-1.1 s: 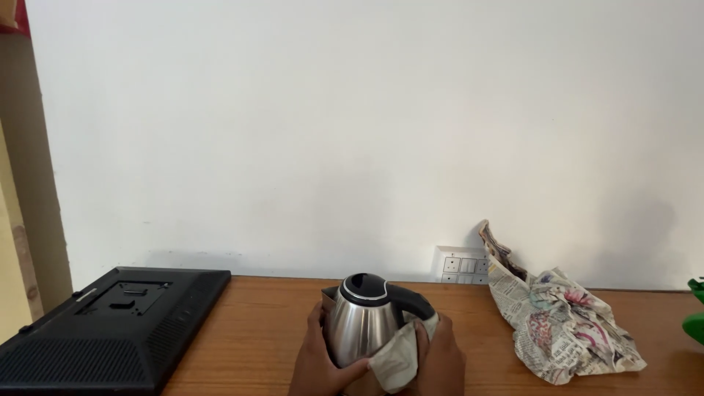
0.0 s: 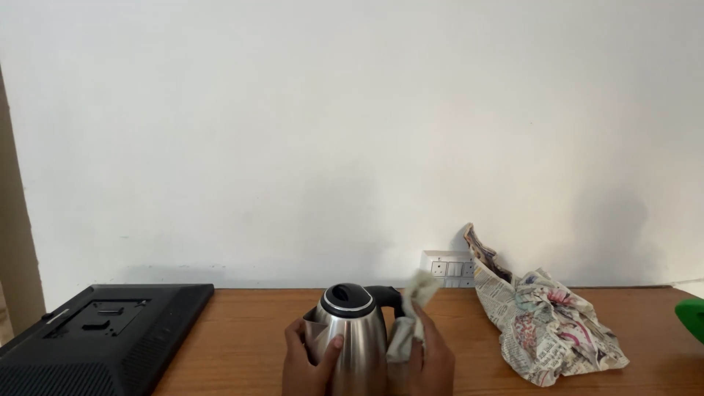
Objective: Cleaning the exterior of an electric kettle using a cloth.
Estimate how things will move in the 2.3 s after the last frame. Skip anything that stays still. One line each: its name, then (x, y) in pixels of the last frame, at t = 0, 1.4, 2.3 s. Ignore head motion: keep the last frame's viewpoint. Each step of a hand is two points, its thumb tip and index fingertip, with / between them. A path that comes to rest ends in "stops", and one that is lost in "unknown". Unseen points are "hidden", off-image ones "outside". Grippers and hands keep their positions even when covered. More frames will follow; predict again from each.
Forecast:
pale grey cloth: (409, 319) (398, 365) (392, 306)
left hand: (337, 335)/(304, 320) (358, 350)/(317, 314) (354, 346)/(325, 321)
right hand: (413, 331)/(411, 305) (413, 326)/(386, 321) (380, 332)/(399, 296)

